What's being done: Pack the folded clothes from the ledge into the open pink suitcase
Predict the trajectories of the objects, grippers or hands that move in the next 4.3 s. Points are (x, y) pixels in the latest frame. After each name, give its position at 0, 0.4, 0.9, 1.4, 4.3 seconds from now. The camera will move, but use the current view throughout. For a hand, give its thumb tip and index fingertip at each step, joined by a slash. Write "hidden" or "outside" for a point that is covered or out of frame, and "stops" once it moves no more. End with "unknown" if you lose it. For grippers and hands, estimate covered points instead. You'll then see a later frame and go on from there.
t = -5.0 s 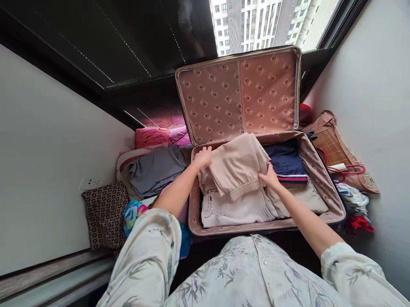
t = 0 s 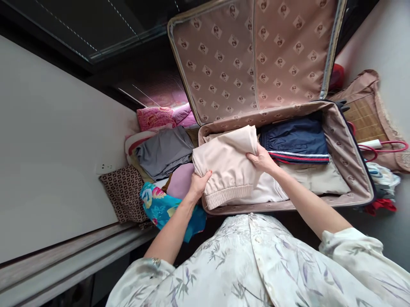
beige folded trousers: (227, 167) (236, 167) stops
white patterned garment with blue cuffs: (382, 177) (382, 177) (382, 177) hidden (360, 209)
left hand: (212, 172)/(208, 168) (224, 187)/(219, 169) (225, 178)/(221, 162) (235, 189)/(233, 182) (347, 230)/(348, 201)
right hand: (247, 156)/(247, 146) (249, 180)/(249, 163) (274, 180)/(269, 169) unknown

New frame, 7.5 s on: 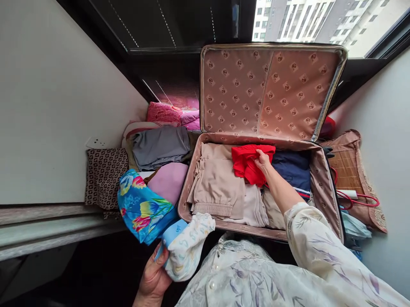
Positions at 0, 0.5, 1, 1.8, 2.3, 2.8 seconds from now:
white patterned garment with blue cuffs: (187, 246) (195, 234) (205, 233) (281, 238) (249, 207) (249, 208)
left hand: (167, 250)/(165, 244) (182, 234)/(182, 227) (195, 233)/(197, 224) (269, 245)/(267, 236) (243, 202)/(248, 195) (241, 202)/(247, 191)
right hand: (255, 146)/(254, 148) (245, 169)/(244, 161) (246, 163)/(247, 157) (300, 240)/(290, 231) (330, 244)/(337, 240) (345, 238)/(346, 243)

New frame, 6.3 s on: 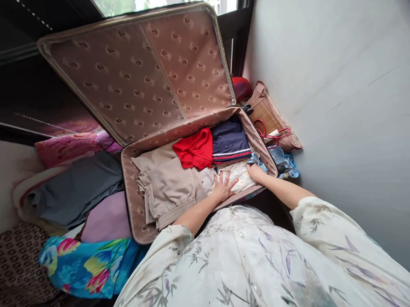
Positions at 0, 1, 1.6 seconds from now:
light blue garment with dark blue band: (279, 159) (276, 161) (345, 136)
left hand: (232, 195)/(237, 181) (213, 200)/(212, 197) (216, 193)/(214, 190)
right hand: (250, 171)/(249, 168) (274, 179)/(272, 170) (363, 125)/(344, 130)

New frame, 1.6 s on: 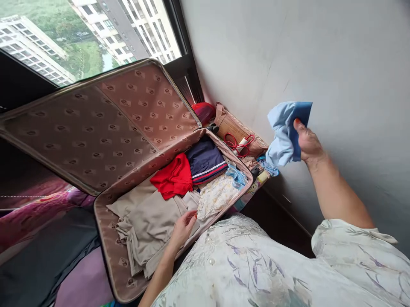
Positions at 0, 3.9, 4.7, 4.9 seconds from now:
light blue garment with dark blue band: (286, 132) (201, 216) stops
gray folded trousers: (48, 260) (26, 271) outside (43, 296)
left hand: (198, 215)/(198, 213) (27, 277)/(22, 285) outside (8, 304)/(30, 286)
right hand: (288, 122)/(282, 128) (183, 237)/(189, 226) (100, 240)/(111, 227) unknown

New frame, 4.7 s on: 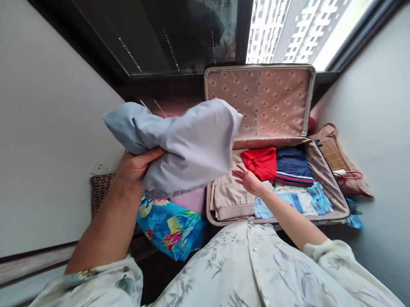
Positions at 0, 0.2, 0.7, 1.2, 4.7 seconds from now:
gray folded trousers: (183, 145) (241, 181) (277, 180) (266, 161) (267, 158)
khaki cargo shorts: (156, 166) (156, 166) (156, 166) (156, 166) (286, 194)
left hand: (167, 147)/(164, 136) (220, 172)/(216, 170) (256, 179)/(253, 176) (263, 174)/(259, 158) (273, 188)/(264, 183)

